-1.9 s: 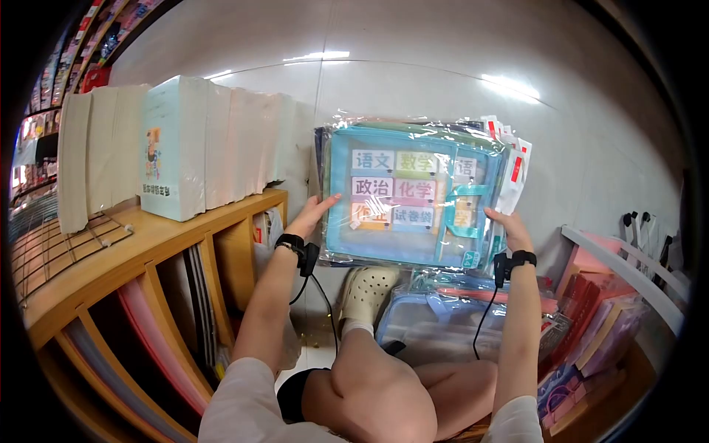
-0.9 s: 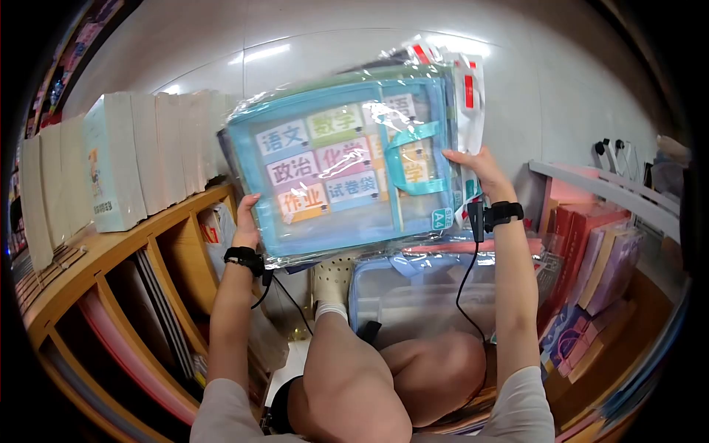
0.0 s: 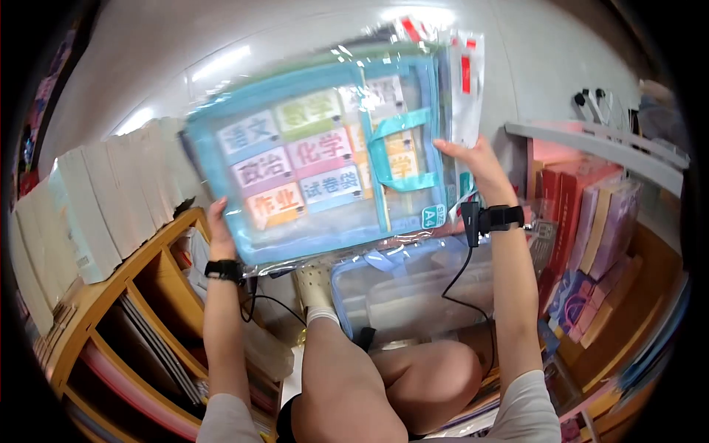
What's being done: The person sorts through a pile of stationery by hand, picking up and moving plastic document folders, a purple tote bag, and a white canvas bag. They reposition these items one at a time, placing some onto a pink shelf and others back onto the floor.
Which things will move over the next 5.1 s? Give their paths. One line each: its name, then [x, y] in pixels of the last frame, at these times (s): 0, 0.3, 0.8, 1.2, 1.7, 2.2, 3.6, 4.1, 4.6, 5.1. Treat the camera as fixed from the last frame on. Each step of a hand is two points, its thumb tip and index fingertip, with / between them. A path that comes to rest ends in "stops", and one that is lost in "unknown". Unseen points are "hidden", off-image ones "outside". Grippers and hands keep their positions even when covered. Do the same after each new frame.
stack of teal mesh document folders with subject labels: [327, 158] [357, 210] [400, 383] outside hidden hidden hidden hidden hidden hidden
left hand: [220, 199]/[234, 192] [157, 286]/[167, 272] [150, 381]/[158, 343] [142, 387]/[166, 361] unknown
right hand: [439, 142]/[440, 131] [523, 200]/[521, 178] [533, 357]/[536, 323] [585, 423]/[599, 373] unknown

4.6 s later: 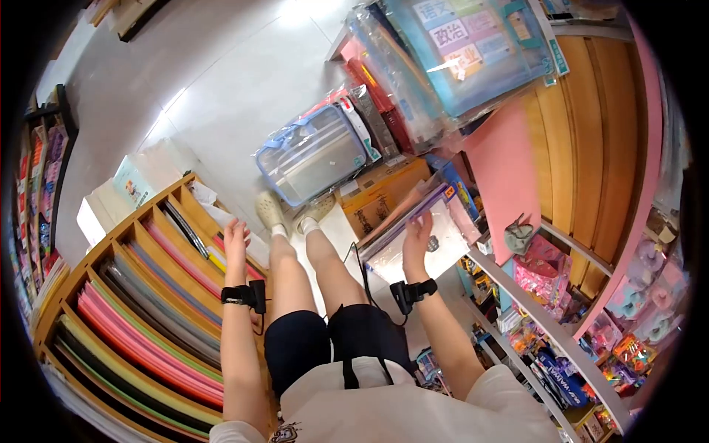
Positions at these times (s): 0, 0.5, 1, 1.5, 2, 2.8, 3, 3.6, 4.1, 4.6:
left hand: [241, 224]/[238, 218] [251, 250]/[249, 245] [277, 266]/[276, 262] [262, 283]/[264, 279] [252, 291]/[255, 286] [253, 280]/[256, 277] [256, 272]/[258, 268] [267, 216]/[262, 210] [273, 143]/[262, 134] [270, 126]/[272, 134]
right hand: [408, 222]/[427, 209] [336, 261]/[337, 251] [363, 269]/[361, 267] [371, 280]/[369, 275] [367, 279]/[365, 273] [357, 269]/[355, 267] [349, 264]/[347, 260] [315, 197]/[319, 206] [324, 181]/[319, 182] [323, 183]/[320, 183]

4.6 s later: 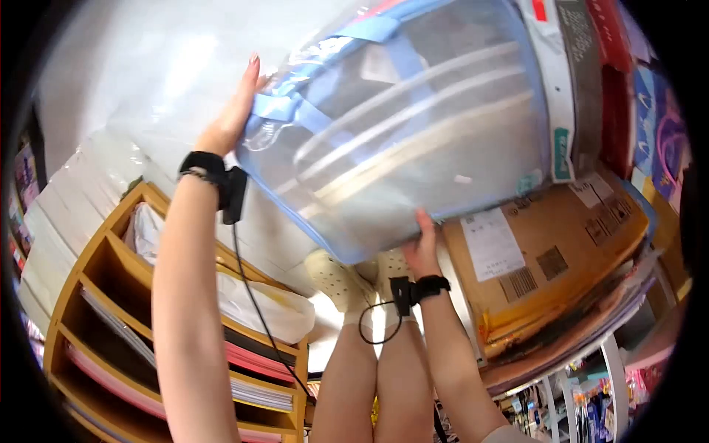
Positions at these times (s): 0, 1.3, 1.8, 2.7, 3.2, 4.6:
stack of clear document bags with blue trim: [399, 133] [369, 159] [345, 170] [352, 179] [294, 312] hidden
left hand: [251, 56]/[275, 77] [245, 133]/[255, 122] [216, 103]/[231, 107] [237, 108]/[246, 112] [165, 248]/[171, 228] unknown
right hand: [421, 211]/[409, 202] [401, 234]/[393, 227] [371, 257]/[379, 239] [409, 226]/[405, 211] [381, 332]/[373, 314] unknown

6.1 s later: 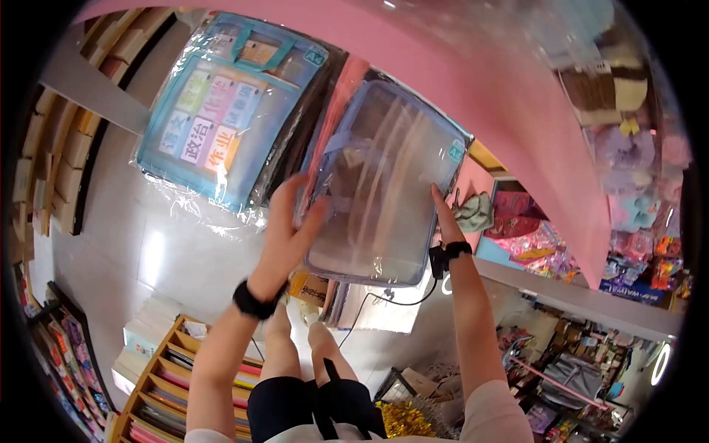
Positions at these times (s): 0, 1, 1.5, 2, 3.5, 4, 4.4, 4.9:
stack of clear document bags with blue trim: [379, 183] [384, 193] [391, 195] stops
stack of wrapped bags topped by a white cartoon canvas bag: [377, 308] [377, 308] [377, 308] [377, 308] [377, 308] [377, 308] [377, 308] [384, 286]
crumpled gray-green cloth: [474, 213] [474, 213] [474, 213] [474, 213] [502, 266] stops
left hand: [320, 205]/[307, 180] [348, 223]/[354, 234] [334, 281]/[311, 259] [366, 344]/[357, 335] [378, 361]/[375, 356] [336, 374]/[332, 371] [351, 316]/[332, 299] [360, 294]/[344, 287]
right hand: [436, 189]/[425, 193] [409, 252]/[386, 242] [408, 327]/[404, 321] [468, 332]/[464, 326] [493, 258]/[496, 250] [473, 301]/[482, 293] [416, 303]/[425, 293] [414, 297]/[408, 296]

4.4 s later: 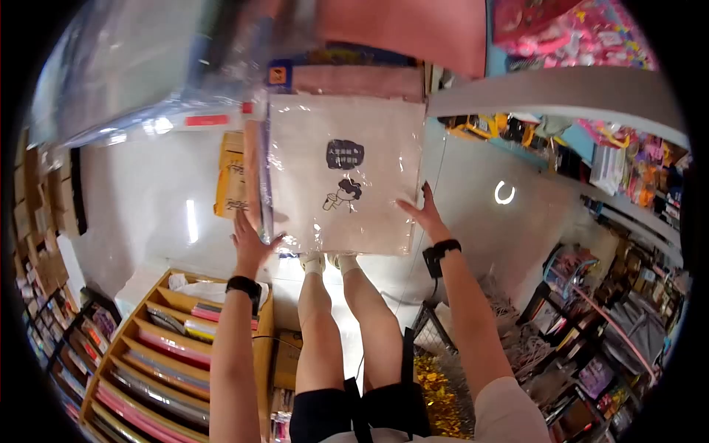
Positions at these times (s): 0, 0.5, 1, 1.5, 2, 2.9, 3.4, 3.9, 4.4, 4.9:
stack of wrapped bags topped by a white cartoon canvas bag: [343, 174] [338, 177] [337, 195] [334, 224] [320, 349] hidden hidden outside [413, 6] outside
left hand: [280, 234]/[241, 209] [286, 195]/[272, 189] [275, 216]/[278, 217] [277, 250]/[279, 249] [246, 357]/[257, 346] unknown
right hand: [399, 201]/[424, 183] [393, 190]/[388, 191] [390, 222]/[390, 218] [386, 251]/[389, 245] [403, 375]/[401, 362] unknown

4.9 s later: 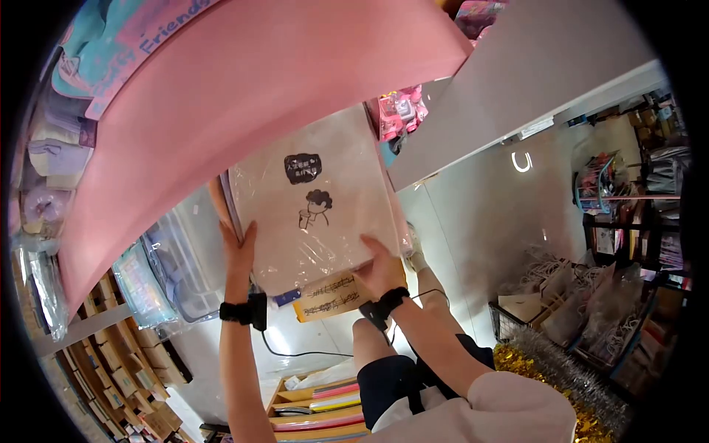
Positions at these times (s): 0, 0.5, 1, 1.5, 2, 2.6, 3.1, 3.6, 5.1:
stack of clear document bags with blue trim: [191, 255] [191, 255] [191, 255] [191, 255] [197, 259] [170, 282] [181, 273] [179, 277] [184, 273]
stack of wrapped bags topped by a white cartoon canvas bag: [314, 203] [313, 198] [301, 194] [267, 222] [270, 230] [269, 225] [275, 220] [290, 210] [252, 224]
left hand: [254, 224]/[227, 214] [258, 211]/[223, 198] [249, 201]/[223, 197] [251, 329]/[249, 326] [259, 287]/[267, 267] [219, 305]/[225, 285] [234, 296]/[238, 279] [232, 295]/[236, 278] [264, 284]/[255, 274]
right hand: [367, 237]/[362, 230] [396, 231]/[361, 224] [345, 256]/[343, 268] [224, 229]/[224, 222] [233, 229]/[240, 221] [237, 231]/[222, 221] [239, 213]/[231, 212] [225, 186]/[212, 172] [216, 207]/[216, 219]

